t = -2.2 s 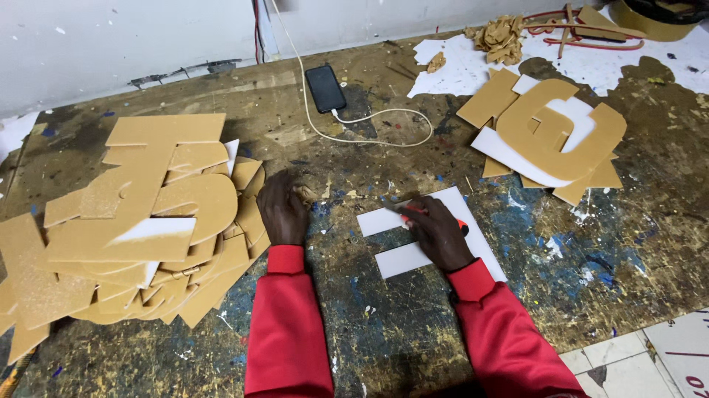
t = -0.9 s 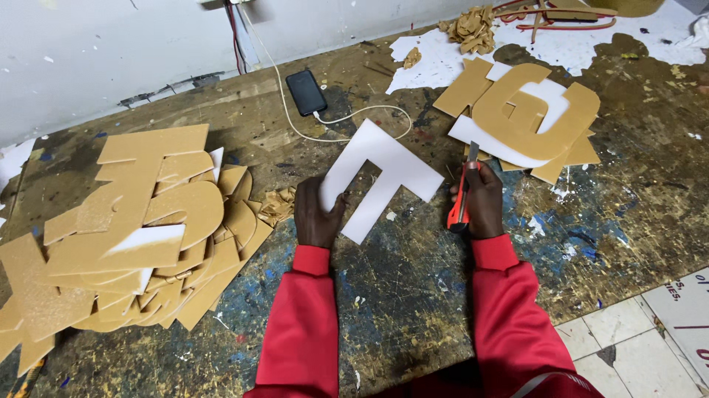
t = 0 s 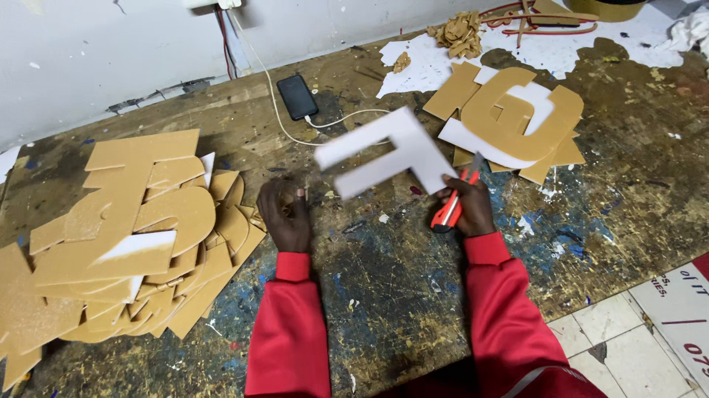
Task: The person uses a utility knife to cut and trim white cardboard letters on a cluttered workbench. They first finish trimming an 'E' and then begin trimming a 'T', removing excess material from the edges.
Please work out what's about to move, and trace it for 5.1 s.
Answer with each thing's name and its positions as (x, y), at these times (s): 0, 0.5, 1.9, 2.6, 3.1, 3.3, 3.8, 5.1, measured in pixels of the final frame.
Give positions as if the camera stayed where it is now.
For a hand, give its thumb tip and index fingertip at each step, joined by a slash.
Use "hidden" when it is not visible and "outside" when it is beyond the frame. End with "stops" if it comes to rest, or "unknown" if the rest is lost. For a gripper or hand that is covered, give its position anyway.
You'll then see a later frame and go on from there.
white letter F: (397, 149) (486, 105) stops
orange utility knife: (456, 199) (481, 184) (433, 171) (432, 173) (431, 173) (429, 174) (433, 175) (465, 167)
tan paper-covered letter I: (122, 205) (122, 205) (126, 203) (170, 174) (241, 171) (245, 170) (241, 164) (367, 168)
tan paper-covered letter S: (166, 208) (166, 208) (167, 207) (191, 191) (218, 191) (223, 189) (223, 187) (228, 192)
left hand: (299, 190)/(282, 181) (298, 191)/(306, 195) (216, 200)/(217, 199) (318, 198)/(325, 189) (281, 234)/(255, 190) (281, 234)/(254, 191) (286, 221)/(256, 185) (355, 224)/(355, 208)
right hand: (443, 179)/(445, 174) (485, 159)/(491, 150) (421, 174)/(423, 172) (420, 177)/(423, 173) (419, 175)/(422, 175) (420, 177)/(422, 176) (421, 178)/(423, 176) (448, 171)/(448, 172)

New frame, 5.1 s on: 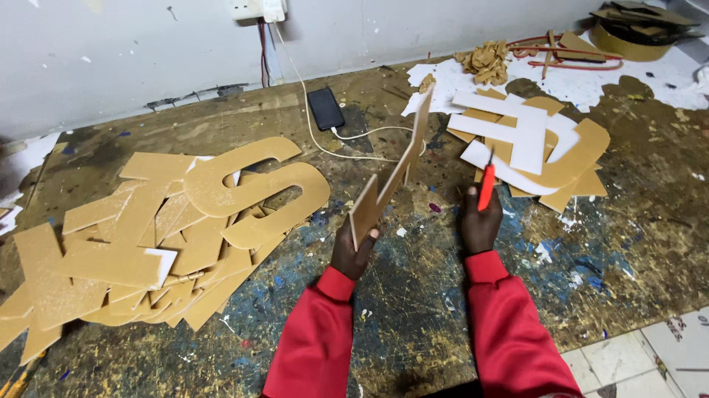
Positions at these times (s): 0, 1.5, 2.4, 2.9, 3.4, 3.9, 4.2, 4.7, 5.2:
orange utility knife: (486, 186) (477, 183) (473, 182) (439, 200) (438, 207) (458, 207) (448, 218) stops
tan paper-covered letter I: (394, 177) (410, 218) (390, 206) (377, 182) (375, 180) (368, 181) stops
left hand: (374, 232)/(375, 216) (412, 293)/(409, 253) (401, 269)/(389, 239) (386, 225)/(382, 209) (388, 227)/(390, 207) (370, 235)/(375, 224) (410, 239)/(405, 209) (414, 235)/(409, 210) (414, 233)/(410, 207)
right hand: (469, 188)/(468, 189) (461, 186)/(457, 190) (458, 188)/(456, 187) (432, 206)/(429, 187) (430, 212)/(422, 192) (449, 207)/(443, 194) (435, 217)/(428, 208) (431, 217)/(426, 204) (425, 218)/(422, 203)

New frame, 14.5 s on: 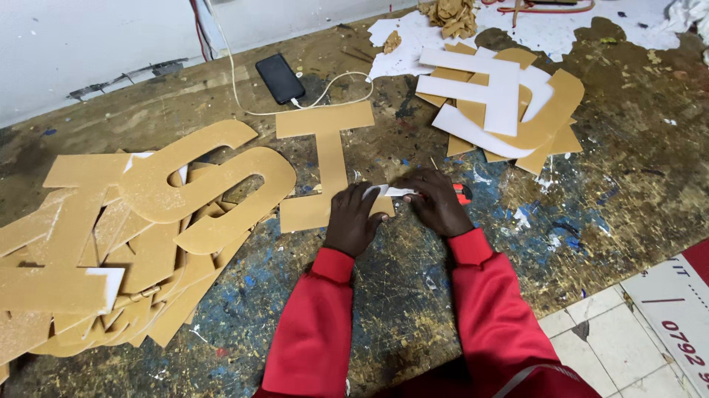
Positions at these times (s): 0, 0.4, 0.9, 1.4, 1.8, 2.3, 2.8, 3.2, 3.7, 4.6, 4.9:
orange utility knife: (428, 192) (436, 188) (437, 189) (438, 188) (437, 187) (437, 188) (437, 188) (435, 189) (433, 190) (405, 206) (406, 203)
strip of tan backing paper: hidden hidden hidden hidden hidden hidden (364, 193) (344, 195) (322, 189) (311, 189) (296, 181)
left hand: (389, 215)/(379, 188) (386, 194)/(386, 191) (384, 194)/(381, 197) (388, 197)/(385, 195) (385, 196)/(382, 197) (383, 195)/(381, 197) (370, 189)/(372, 189) (339, 181)/(338, 181) (323, 185)/(319, 169) (310, 187)/(302, 168) (296, 185)/(285, 165)
right hand: (399, 196)/(394, 185) (410, 184)/(405, 171) (408, 185)/(406, 172) (410, 183)/(406, 170) (409, 182)/(406, 171) (410, 185)/(406, 173) (411, 185)/(411, 170) (409, 189)/(409, 174) (407, 190)/(404, 173) (385, 211)/(384, 192) (386, 207)/(387, 189)

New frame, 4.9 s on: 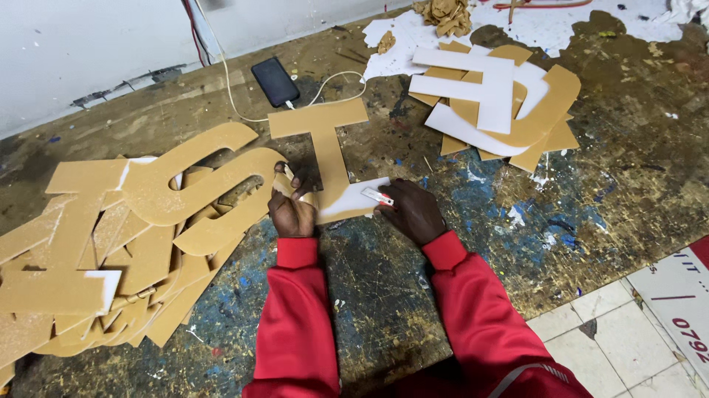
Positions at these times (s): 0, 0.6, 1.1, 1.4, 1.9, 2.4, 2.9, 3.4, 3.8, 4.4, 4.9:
orange utility knife: (399, 205) (399, 197) (442, 183) (427, 180) (430, 208) stops
strip of tan backing paper: (289, 185) (325, 175) hidden hidden hidden hidden hidden hidden hidden hidden hidden
left hand: (289, 189)/(277, 170) (329, 171)/(329, 158) (393, 211)/(390, 185) (395, 209)/(381, 180) (389, 209)/(377, 191) (388, 211)/(372, 199) stops
right hand: (379, 209)/(379, 191) (382, 202)/(384, 182) (433, 158)/(439, 156) (407, 183)/(413, 172) (396, 190)/(400, 193) (396, 192)/(398, 191) (400, 195)/(396, 190) (397, 194)/(397, 192) (398, 193)/(396, 190) (396, 194)/(395, 187) (398, 197)/(396, 194)

